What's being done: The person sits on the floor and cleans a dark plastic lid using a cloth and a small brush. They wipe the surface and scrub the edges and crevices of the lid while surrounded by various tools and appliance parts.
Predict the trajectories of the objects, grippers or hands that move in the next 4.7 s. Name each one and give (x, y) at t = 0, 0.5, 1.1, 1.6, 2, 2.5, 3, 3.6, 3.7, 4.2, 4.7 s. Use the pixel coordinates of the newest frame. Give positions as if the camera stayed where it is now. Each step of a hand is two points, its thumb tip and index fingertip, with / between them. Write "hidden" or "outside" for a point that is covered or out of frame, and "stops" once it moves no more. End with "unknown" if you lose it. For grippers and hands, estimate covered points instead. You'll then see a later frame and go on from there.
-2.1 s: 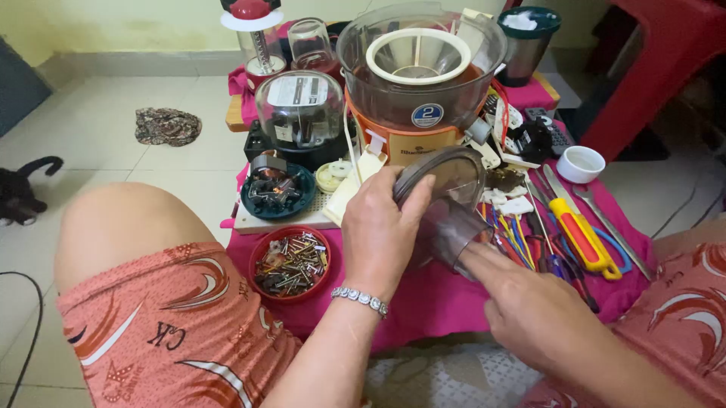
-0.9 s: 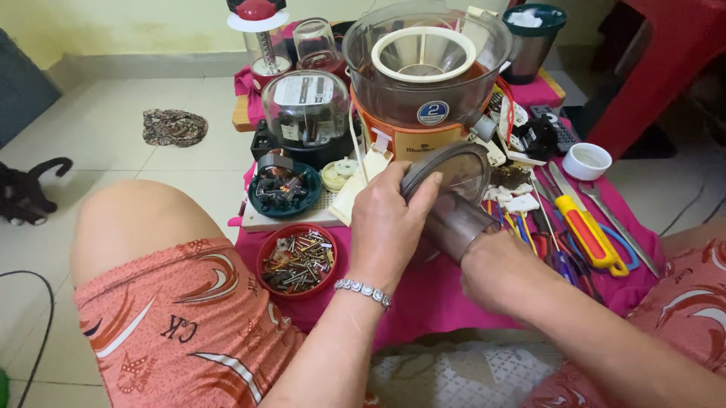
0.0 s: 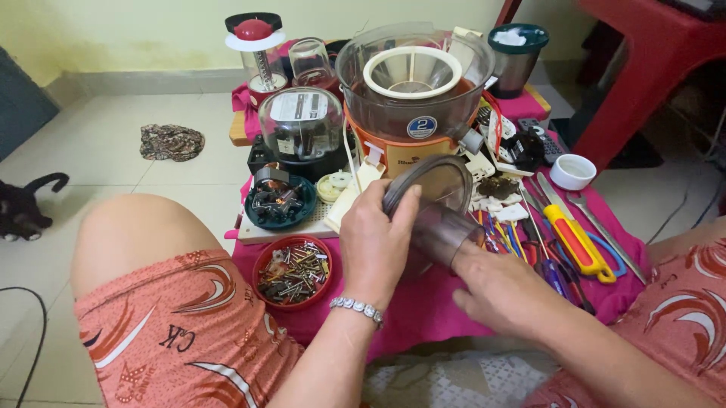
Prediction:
dark translucent plastic juicer lid: (428, 215) (452, 205) (508, 207) (474, 235) (441, 237) (435, 231) (438, 233) stops
small grey cleaning rag: hidden (497, 265) (513, 260) (525, 257) (534, 255) (529, 233) (517, 215) (529, 181) (522, 179) (498, 192) (499, 192)
left hand: (415, 194)/(397, 194) (446, 243)/(442, 204) (442, 213)/(406, 170) (381, 192)/(401, 207) (387, 190)/(396, 186) (409, 202)/(405, 190) (394, 190)/(406, 191) (401, 191)/(405, 189) (402, 191)/(407, 188) (409, 196)/(411, 191) (418, 201)/(413, 195)
right hand: (469, 297)/(423, 238) (520, 229)/(480, 250) (513, 226)/(516, 231) (525, 236)/(512, 238) (545, 230)/(517, 222) (553, 222)/(560, 191) (545, 215)/(550, 181) (555, 187)/(554, 150) (547, 190)/(547, 140) (511, 185)/(493, 173) (512, 186)/(507, 175)

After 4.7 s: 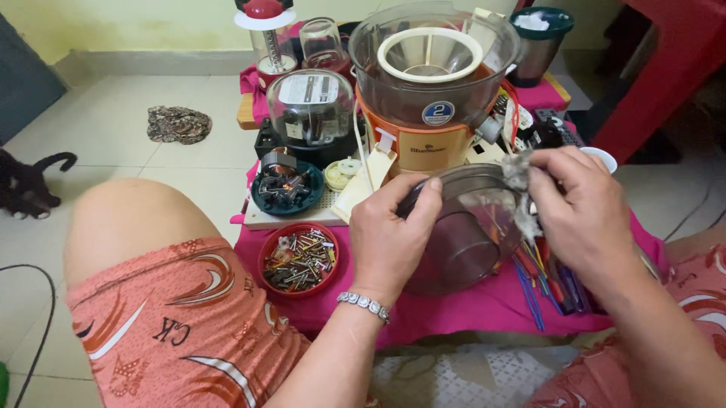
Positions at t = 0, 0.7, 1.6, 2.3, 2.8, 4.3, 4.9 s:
small grey cleaning rag: (520, 184) (512, 188) (500, 163) (530, 172) (542, 171) (517, 176) (518, 177)
right hand: (535, 177)/(529, 165) (519, 179)/(515, 166) (535, 161)/(526, 147) (561, 153)/(562, 147) (544, 165)/(541, 138) (495, 174)/(494, 160) (510, 171)/(519, 156)

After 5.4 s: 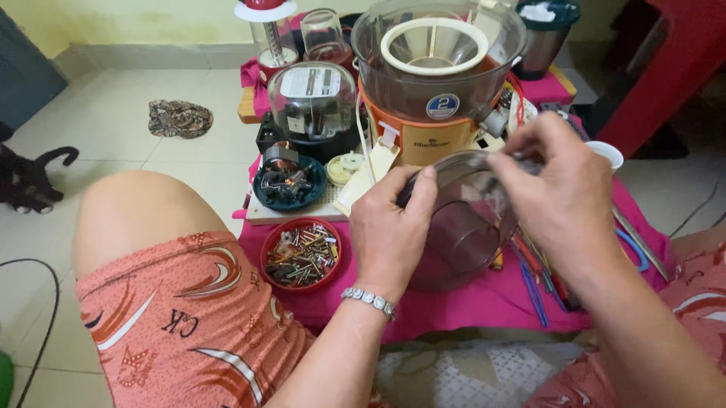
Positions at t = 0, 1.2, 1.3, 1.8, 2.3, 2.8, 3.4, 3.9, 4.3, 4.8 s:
dark translucent plastic juicer lid: (456, 220) (453, 227) (451, 228) (457, 231) (469, 233) (458, 231) (446, 216) (450, 213) (440, 219) (437, 210)
small grey cleaning rag: (505, 172) (522, 184) (530, 172) (458, 168) (490, 171) (531, 205) (424, 160) (503, 170) (426, 154) (500, 176)
left hand: (428, 176)/(424, 176) (423, 177)/(422, 178) (420, 178)/(422, 178) (446, 182)/(437, 182) (452, 188)/(442, 190) (428, 181)/(421, 183) (418, 178)/(412, 170) (422, 172)/(413, 174) (416, 172)/(410, 174) (404, 165)/(408, 173)
right hand: (497, 162)/(511, 151) (534, 173)/(526, 155) (544, 158)/(532, 138) (471, 170)/(462, 158) (503, 174)/(490, 169) (531, 191)/(515, 183) (443, 169)/(429, 154) (516, 171)/(510, 158) (443, 159)/(434, 146) (505, 185)/(499, 171)

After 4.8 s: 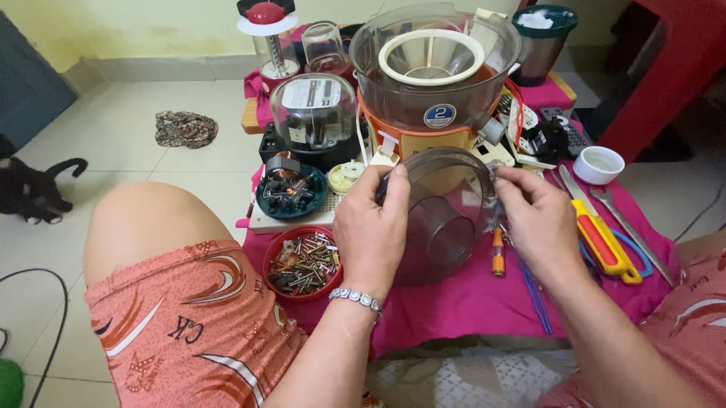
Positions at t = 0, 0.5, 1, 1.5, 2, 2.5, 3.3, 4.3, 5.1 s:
dark translucent plastic juicer lid: (433, 215) (438, 218) (447, 221) (447, 220) (443, 221) (445, 219) (445, 222) (444, 218) (440, 217)
small grey cleaning rag: (497, 181) (481, 177) (496, 166) (483, 162) (474, 157) (493, 132) (498, 159) stops
left hand: (400, 172)/(404, 179) (405, 177)/(402, 180) (418, 185)/(410, 185) (420, 186)/(414, 187) (418, 185)/(412, 186) (417, 184)/(411, 190) (416, 184)/(408, 188) stops
right hand: (502, 190)/(496, 177) (503, 175)/(486, 164) (513, 173)/(503, 165) (485, 159)/(484, 160) (474, 163)/(473, 155) (524, 120)/(521, 105) (490, 171)/(497, 117) (507, 178)/(502, 150) (504, 167)/(495, 158)

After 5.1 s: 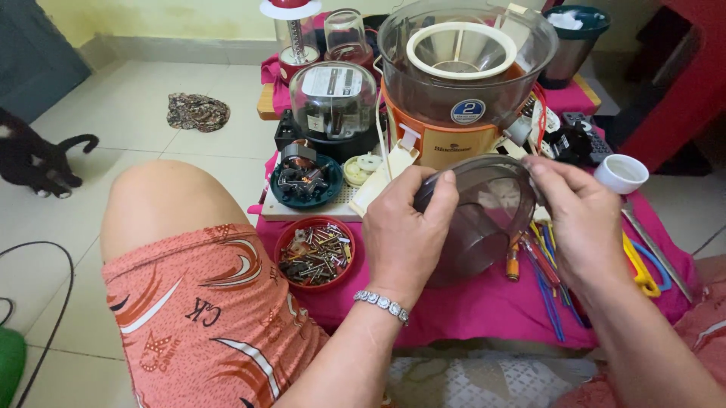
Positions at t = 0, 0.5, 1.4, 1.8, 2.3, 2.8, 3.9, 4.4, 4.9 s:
dark translucent plastic juicer lid: (473, 219) (470, 229) (472, 233) (479, 225) (468, 222) (480, 226) (476, 231) (487, 225) (475, 233)
small grey cleaning rag: (530, 167) (465, 167) (465, 165) (534, 185) (518, 163) (511, 157) (501, 164) (532, 178) (457, 177)
left hand: (446, 182)/(437, 184) (451, 183)/(442, 184) (452, 187)/(450, 181) (448, 186)/(446, 184) (437, 185)/(435, 184) (456, 188)/(456, 182) (447, 188)/(448, 181) (458, 189)/(456, 185) (460, 195)/(458, 187)
right hand: (539, 170)/(529, 161) (481, 171)/(468, 153) (478, 180)/(464, 146) (551, 187)/(530, 174) (535, 169)/(514, 151) (526, 157)/(506, 143) (521, 159)/(500, 149) (554, 159)/(531, 151) (471, 176)/(455, 164)

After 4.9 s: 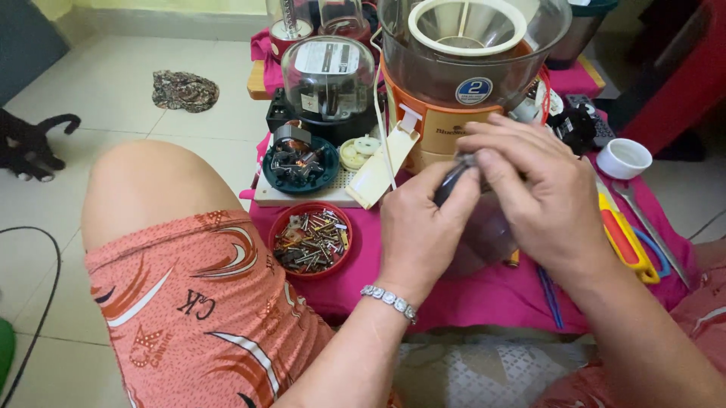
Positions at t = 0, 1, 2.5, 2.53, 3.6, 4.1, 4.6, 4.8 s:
dark translucent plastic juicer lid: (485, 221) (509, 203) (504, 205) (506, 202) (479, 196) (488, 180) (482, 194) (481, 198)
small grey cleaning rag: (467, 160) (565, 161) (538, 187) (539, 185) (472, 126) (540, 166) (524, 123) (492, 124)
left hand: (472, 180)/(467, 171) (486, 183)/(480, 177) (484, 174)/(476, 170) (481, 173)/(474, 168) (464, 164)/(460, 134) (468, 169)/(465, 137) (473, 172)/(468, 157) (468, 167)/(464, 155)
right hand: (483, 159)/(466, 146) (577, 135)/(543, 143) (575, 150)/(542, 156) (577, 146)/(546, 154) (484, 146)/(480, 130) (545, 141)/(526, 139) (535, 128)/(536, 116) (508, 138)/(504, 129)

